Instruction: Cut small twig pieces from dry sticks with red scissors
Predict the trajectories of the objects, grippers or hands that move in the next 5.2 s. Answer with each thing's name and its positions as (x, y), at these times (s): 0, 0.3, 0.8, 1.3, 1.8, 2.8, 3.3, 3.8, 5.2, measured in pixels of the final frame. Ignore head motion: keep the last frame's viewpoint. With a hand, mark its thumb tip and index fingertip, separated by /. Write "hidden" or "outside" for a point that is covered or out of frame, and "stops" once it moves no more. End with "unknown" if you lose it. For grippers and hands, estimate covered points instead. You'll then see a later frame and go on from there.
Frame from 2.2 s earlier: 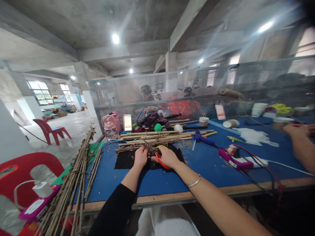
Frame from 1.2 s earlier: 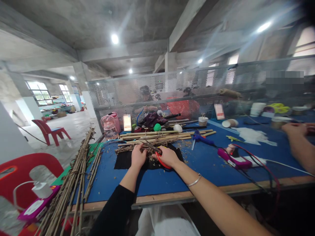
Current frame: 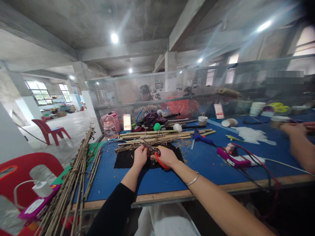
red and yellow scissors: (156, 153) (156, 153) (157, 152) (156, 152) (156, 152) (156, 152) (156, 152) (156, 153) (157, 144)
left hand: (148, 147)/(149, 151) (147, 147)/(149, 152) (147, 147)/(148, 148) (146, 148)/(148, 148) (149, 149)/(149, 150) (148, 146)/(148, 149) (149, 147)/(149, 148) (146, 148)/(148, 152) (136, 147)/(137, 146)
right hand: (151, 155)/(158, 153) (152, 155)/(159, 153) (152, 154)/(158, 151) (152, 155)/(158, 153) (152, 157)/(157, 151) (152, 155)/(159, 154) (152, 157)/(157, 152) (151, 157)/(158, 153) (160, 147)/(159, 146)

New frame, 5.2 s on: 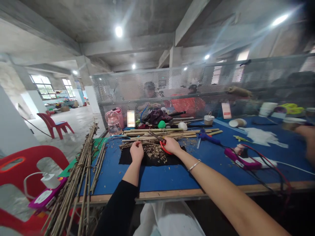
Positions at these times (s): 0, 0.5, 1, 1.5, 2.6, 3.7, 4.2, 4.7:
red and yellow scissors: (162, 142) (162, 138) (164, 141) (165, 142) (164, 140) (163, 142) (169, 138) (168, 139)
thin dry twig: hidden (148, 139) (148, 141) (145, 142) (150, 139) (151, 136) (156, 144) (156, 144)
left hand: (140, 144)/(141, 143) (150, 140)/(148, 137) (149, 140)/(148, 139) (146, 142)/(148, 145) (152, 143)/(154, 147) (157, 151)/(150, 135) (156, 150)/(156, 139) (160, 145)/(158, 144)
right hand: (164, 145)/(163, 144) (160, 144)/(159, 142) (162, 146)/(163, 144) (163, 144)/(163, 143) (160, 144)/(161, 143) (156, 149)/(157, 144) (159, 143)/(162, 143) (158, 143)/(161, 143)

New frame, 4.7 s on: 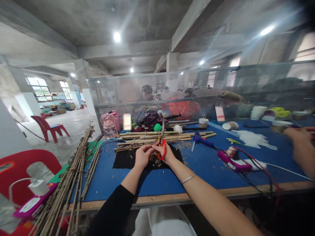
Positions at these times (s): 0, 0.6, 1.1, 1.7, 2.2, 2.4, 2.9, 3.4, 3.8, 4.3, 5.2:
red and yellow scissors: (162, 142) (162, 142) (164, 152) (163, 155) (164, 157) (164, 158) (163, 158) (164, 158) (162, 159) (161, 155) (158, 148)
thin dry twig: (151, 147) (151, 147) (144, 141) (147, 147) (149, 150) (147, 149) (148, 148) (147, 149) (146, 147) (146, 148) (152, 151)
left hand: (154, 149)/(153, 147) (154, 148)/(153, 147) (144, 142)/(143, 143) (149, 145)/(147, 146) (151, 148)/(150, 149) (148, 146)/(148, 146) (149, 149)/(149, 148) (147, 149)/(147, 147) (148, 149)/(143, 141) (147, 149)/(143, 143) (152, 145)/(155, 154)
right hand: (153, 146)/(155, 146) (153, 147)/(156, 147) (158, 144)/(161, 158) (155, 150)/(163, 163) (158, 152)/(164, 161) (158, 149)/(166, 164) (157, 148)/(164, 166) (158, 149)/(166, 165) (157, 149)/(164, 167) unknown

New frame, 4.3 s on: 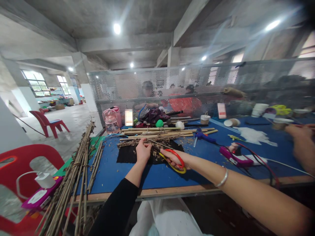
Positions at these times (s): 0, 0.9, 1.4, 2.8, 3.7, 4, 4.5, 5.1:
red and yellow scissors: (165, 150) (162, 144) (167, 142) (172, 141) (168, 145) (170, 141) (174, 141) (178, 148)
thin dry twig: (149, 144) (156, 146) (160, 148) hidden hidden hidden hidden hidden
pale dry stick: hidden hidden hidden hidden (148, 136) (152, 149) (149, 153) (146, 157)
left hand: (150, 145)/(146, 138) (156, 141)/(159, 149) (158, 143)/(163, 149) (148, 142)/(148, 142) (148, 135)/(149, 135) (153, 139)/(153, 139) (156, 144)/(153, 143) (156, 150)/(153, 150)

